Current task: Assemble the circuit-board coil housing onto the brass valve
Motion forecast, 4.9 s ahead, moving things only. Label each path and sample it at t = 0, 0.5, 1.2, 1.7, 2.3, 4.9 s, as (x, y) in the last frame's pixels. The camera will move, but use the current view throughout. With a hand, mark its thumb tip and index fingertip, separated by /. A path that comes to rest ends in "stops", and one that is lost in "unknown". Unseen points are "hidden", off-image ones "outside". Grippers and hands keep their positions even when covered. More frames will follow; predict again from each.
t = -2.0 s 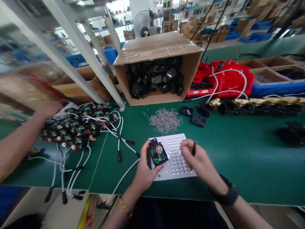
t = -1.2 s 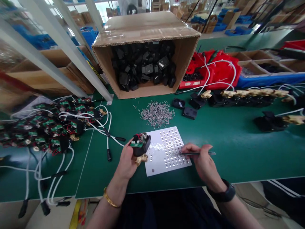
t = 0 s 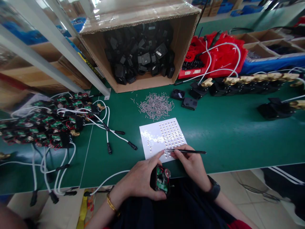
black circuit-board housing with brass valve and white cable: (162, 179) (131, 141) (149, 137) (150, 137) (149, 136) hidden
black tweezers: (187, 151) (186, 148) (170, 133) (169, 132) (168, 131) hidden
black plastic housing cover: (190, 103) (190, 103) (190, 103) (190, 103) (190, 103) (185, 133)
left hand: (164, 201)/(165, 153) (139, 152)/(127, 132) (153, 148)/(143, 129) (153, 148)/(143, 129) (154, 145)/(142, 128) unknown
right hand: (175, 151)/(175, 152) (181, 147)/(181, 147) (164, 133)/(164, 134) (162, 132)/(163, 133) (161, 131)/(162, 131) (190, 127)/(185, 135)

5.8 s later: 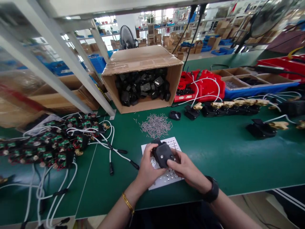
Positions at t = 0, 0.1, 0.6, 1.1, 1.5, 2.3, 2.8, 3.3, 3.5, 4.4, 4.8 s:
black circuit-board housing with brass valve and white cable: (161, 155) (158, 154) (159, 154) (166, 146) (159, 159) (161, 162) stops
black tweezers: (176, 153) (174, 153) (173, 152) (180, 154) hidden hidden hidden (175, 145) (175, 151) (176, 159) (182, 162)
black plastic housing cover: (164, 155) (161, 155) (160, 153) (168, 152) (160, 165) (163, 167) stops
left hand: (168, 167)/(158, 146) (164, 167)/(154, 143) (155, 145)/(158, 143) (125, 144)/(128, 144) (151, 152)/(143, 143) (145, 134)/(146, 136) (143, 135)/(141, 134) (137, 134)/(139, 133) (138, 135)/(138, 133) (139, 148)/(137, 148) (145, 145)/(144, 143)
right hand: (166, 161)/(162, 147) (163, 162)/(161, 151) (161, 159)/(160, 151) (176, 155)/(169, 144) (172, 166)/(162, 164) (168, 134)/(168, 134) (166, 133)/(166, 134) (169, 149)/(169, 148) (171, 152)/(169, 154) (177, 158)/(168, 155) (167, 132)/(167, 133)

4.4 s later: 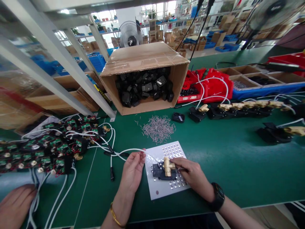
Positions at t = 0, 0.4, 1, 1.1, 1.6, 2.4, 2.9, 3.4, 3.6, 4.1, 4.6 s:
black tweezers: (182, 168) (188, 173) (201, 181) (195, 184) (191, 185) (185, 186) (182, 180) hidden hidden hidden hidden
left hand: (142, 156)/(139, 156) (148, 153)/(146, 149) (158, 156)/(155, 156) (157, 157)/(156, 157) (158, 165)/(159, 165) (154, 162)/(153, 162) (155, 169)/(159, 170) (140, 143)/(140, 141) (142, 133)/(141, 135) (140, 163)/(143, 161) (156, 195)/(161, 193)
right hand: (182, 167)/(172, 163) (170, 137)/(171, 137) (184, 180)/(184, 180) (182, 181)/(180, 182) (180, 185)/(177, 184) (182, 183)/(177, 182) (177, 181)/(175, 161) (173, 179)/(167, 161) (172, 180)/(167, 162) (168, 180)/(166, 164) (168, 181)/(167, 165)

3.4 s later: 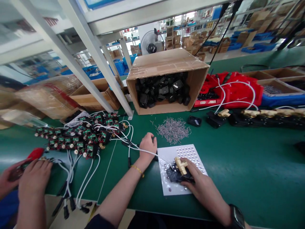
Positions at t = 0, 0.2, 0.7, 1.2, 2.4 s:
left hand: (156, 141)/(155, 139) (157, 132)/(156, 134) (155, 158)/(157, 157) (170, 190)/(174, 189) (168, 175)/(159, 162)

